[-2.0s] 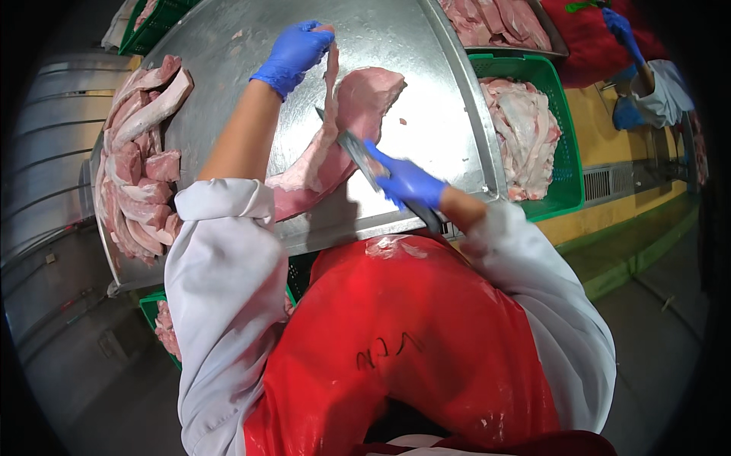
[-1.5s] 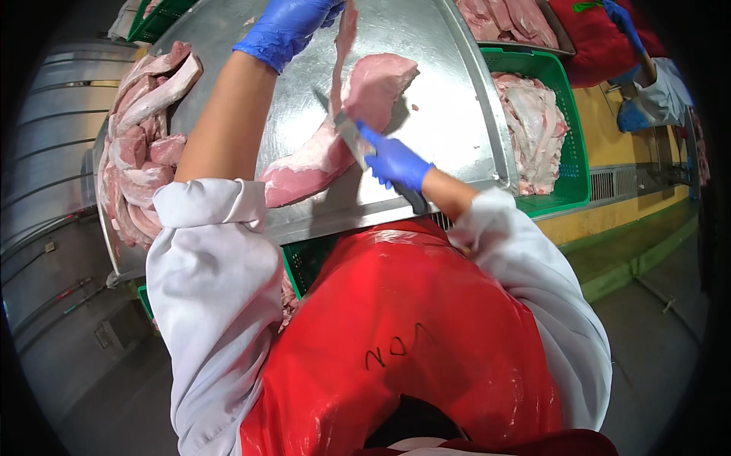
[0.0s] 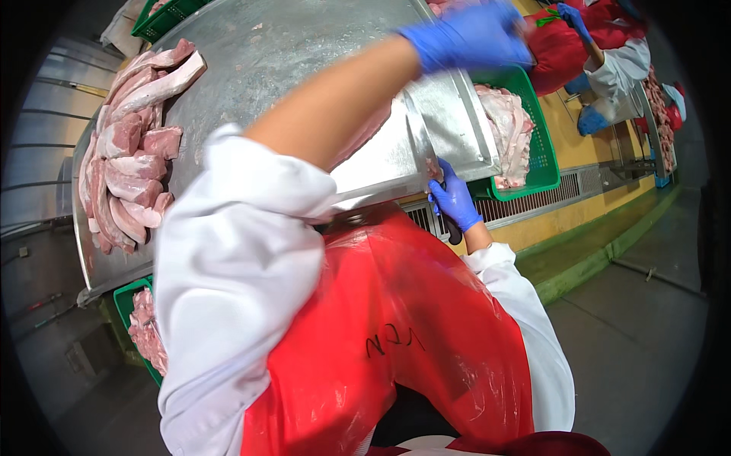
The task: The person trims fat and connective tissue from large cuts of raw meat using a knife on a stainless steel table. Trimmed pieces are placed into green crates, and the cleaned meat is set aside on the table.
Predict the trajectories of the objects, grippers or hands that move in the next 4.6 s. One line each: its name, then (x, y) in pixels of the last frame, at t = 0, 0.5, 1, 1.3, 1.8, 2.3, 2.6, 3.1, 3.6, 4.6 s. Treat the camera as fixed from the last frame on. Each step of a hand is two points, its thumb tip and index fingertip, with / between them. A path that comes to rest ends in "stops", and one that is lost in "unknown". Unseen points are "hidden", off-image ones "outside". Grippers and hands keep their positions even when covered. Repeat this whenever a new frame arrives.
large black-handled knife: (432, 169) (376, 103) (378, 122) (371, 114) (382, 199) (405, 128) (395, 118) (357, 148) (337, 151) (306, 186)
lean pink pork loin: (368, 128) (351, 135) (355, 135) (355, 133) (362, 126) (362, 117) (353, 117) (358, 118) (353, 126) (353, 126)
wide pink meat strip: hidden hidden hidden hidden hidden hidden hidden (325, 109) (314, 110) (178, 259)
left hand: (504, 52)/(506, 33) (280, 153)/(276, 150) (288, 155)/(285, 155) (296, 155)/(293, 154) (294, 159)/(290, 160) (347, 120)/(336, 112) (338, 114)/(329, 117) (326, 110)/(322, 116) (311, 109)/(310, 112) (144, 281)/(137, 253)
right hand: (433, 186)/(438, 158) (378, 113)/(380, 86) (381, 136)/(382, 107) (368, 130)/(375, 104) (388, 215)/(385, 176) (403, 148)/(417, 116) (390, 136)/(402, 106) (347, 141)/(351, 124) (332, 154)/(333, 132) (317, 197)/(304, 170)

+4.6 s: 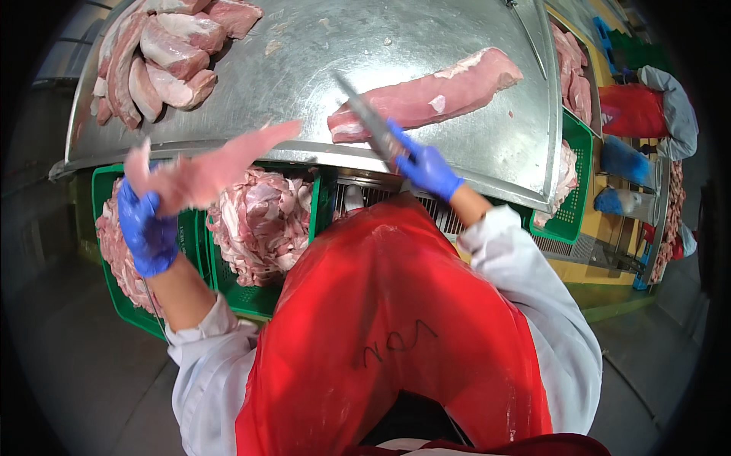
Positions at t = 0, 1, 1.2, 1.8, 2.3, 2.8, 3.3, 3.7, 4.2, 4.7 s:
large black-handled knife: (386, 139) (453, 184) (453, 140) (410, 202) (389, 178) (392, 167) (532, 143) (535, 104) (525, 119) (560, 167)
lean pink pork loin: (425, 99) (428, 104) (431, 100) (427, 103) (424, 104) (446, 96) (478, 82) (473, 101) (466, 104) (476, 100)
left hand: (149, 191)/(145, 147) (338, 136)/(326, 124) (362, 120)/(354, 117) (334, 130)/(332, 134) (325, 132)/(323, 135) (242, 188)/(239, 193) (461, 93)/(439, 68) (470, 117)/(472, 92) (472, 116)/(473, 91) (482, 87)/(466, 64)
right hand: (395, 156)/(390, 122) (459, 210)/(461, 174) (452, 163)/(463, 128) (423, 217)/(413, 181) (389, 182)/(382, 150) (416, 182)/(399, 145) (527, 160)/(544, 141) (532, 110)/(543, 92) (526, 126)/(529, 100) (557, 173)/(559, 148)

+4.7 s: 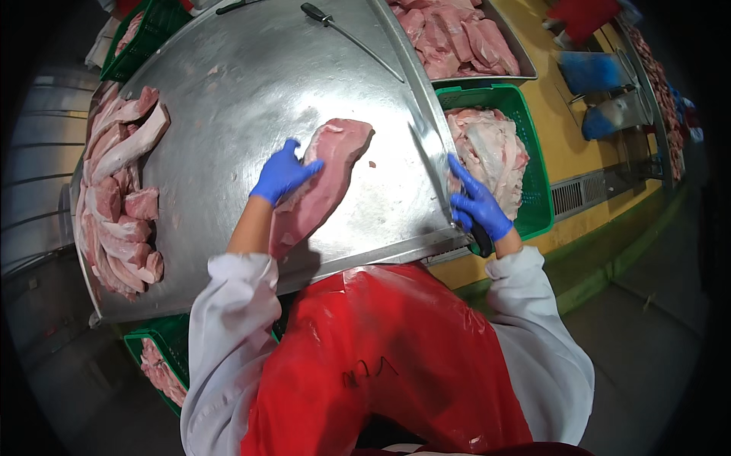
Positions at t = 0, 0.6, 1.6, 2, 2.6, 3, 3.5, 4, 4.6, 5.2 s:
large black-handled knife: (455, 188) (381, 140) (330, 169) (314, 187) (316, 214) (314, 133) (308, 117) (278, 138) (361, 226) (369, 233)
lean pink pork loin: (320, 185) (308, 179) (323, 191) (323, 191) (323, 191) (294, 208) (340, 158) (320, 162) (308, 182) (308, 182)
long pink meat strip: hidden (298, 119) (306, 156) (279, 168) (192, 326) (207, 331) (221, 336) stops
small meat scrap: hidden hidden hidden hidden hidden hidden hidden hidden (302, 176) (281, 184)
left hand: (322, 163)/(302, 144) (309, 121)/(303, 125) (300, 116)/(302, 118) (260, 125)/(262, 129) (165, 373)/(163, 356) (240, 274)/(222, 260) (302, 183)/(301, 184) (302, 165)/(303, 165) (293, 177)/(295, 180) (280, 192)/(283, 197)
right hand: (450, 201)/(447, 161) (380, 157)/(388, 122) (332, 176)/(323, 143) (315, 198)/(311, 166) (325, 229)/(310, 191) (312, 147)/(307, 113) (307, 124)/(291, 94) (294, 147)/(269, 123) (388, 243)/(356, 218) (397, 247)/(368, 222)

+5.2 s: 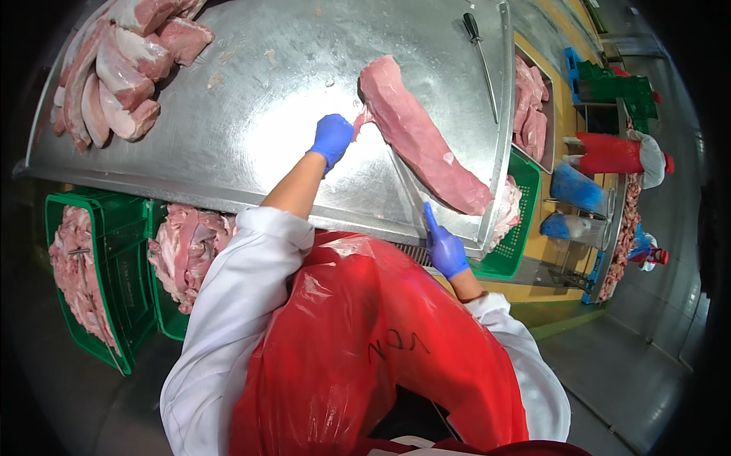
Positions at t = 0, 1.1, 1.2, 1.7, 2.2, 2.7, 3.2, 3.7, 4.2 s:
large black-handled knife: (419, 211) (427, 207) (434, 205) (433, 162) (424, 146) (384, 158) (454, 211) (443, 158) (442, 133)
lean pink pork loin: (417, 139) (417, 139) (417, 139) (417, 139) (417, 139) (417, 139) (417, 139) (426, 152) (418, 145)
small meat scrap: (360, 122) (319, 140) (287, 154) hidden hidden hidden hidden hidden hidden
left hand: (354, 127)/(350, 133) (316, 140)/(308, 146) (293, 153)/(280, 163) (254, 183)/(243, 172) (355, 123)/(350, 126) (356, 124)/(350, 127) (231, 191)/(217, 192) (381, 129)/(398, 101) (376, 147)/(379, 115)
right hand: (433, 235)/(428, 202) (440, 232)/(435, 202) (441, 230)/(440, 202) (430, 182)/(446, 155) (420, 165)/(434, 135) (404, 173)/(386, 140) (451, 235)/(465, 209) (429, 165)/(434, 164) (435, 141)/(438, 142)

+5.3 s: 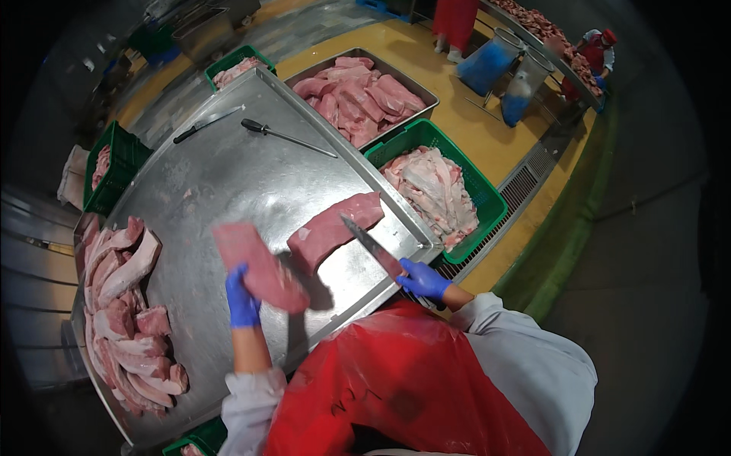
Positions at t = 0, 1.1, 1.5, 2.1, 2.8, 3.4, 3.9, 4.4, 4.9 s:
large black-handled knife: (388, 263) (398, 220) (372, 267) (370, 289) (373, 285) (385, 220) (320, 221) (264, 211) (275, 248)
lean pink pork loin: (335, 228) (325, 74) hidden hidden hidden hidden hidden hidden hidden
fat-covered pork loin: (113, 321) (113, 321) (117, 318) (108, 321) (189, 318) (268, 247) (254, 260) (252, 253) (249, 254)
left hand: (242, 259)/(242, 241) (286, 120)/(262, 113) (140, 305)/(131, 330) (121, 314)/(115, 314) (223, 351)/(206, 341) (278, 249)/(250, 237) (248, 229)/(228, 214) (248, 231)/(232, 211) (245, 225)/(227, 207)
right hand: (397, 280)/(402, 274) (411, 236)/(415, 234) (387, 279)/(393, 276) (378, 311)/(385, 302) (384, 299)/(387, 289) (390, 237)/(394, 236) (324, 231)/(320, 210) (262, 219)/(258, 195) (270, 249)/(262, 222)

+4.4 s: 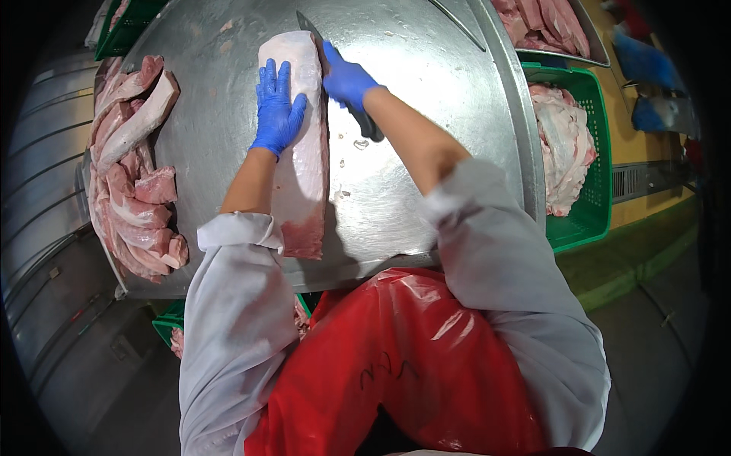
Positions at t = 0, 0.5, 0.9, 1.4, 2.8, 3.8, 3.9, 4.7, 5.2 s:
large black-handled knife: (333, 74) (335, 134) (332, 115) (341, 179) (382, 184) (507, 167) (494, 155) (412, 175) (426, 214)
fat-covered pork loin: (297, 145) (290, 144) (286, 154) (289, 149) (254, 193) (280, 214) stops
curved pink meat strip: hidden hidden hidden hidden (367, 97) (175, 364) (184, 370) hidden hidden
left hand: (301, 97)/(283, 65) (298, 87)/(275, 57) (304, 157)/(288, 117) (293, 112)/(276, 84) (271, 195)/(238, 183) (147, 368)/(137, 352) (182, 391)/(175, 376) (288, 300)/(263, 287) (329, 328)/(307, 320)
right hand: (327, 85)/(331, 48) (326, 133)/(326, 91) (326, 125)/(325, 85) (331, 188)/(333, 146) (386, 202)/(392, 156) (500, 188)/(516, 147) (490, 178)/(502, 133) (426, 204)/(414, 154) (427, 236)/(429, 189)

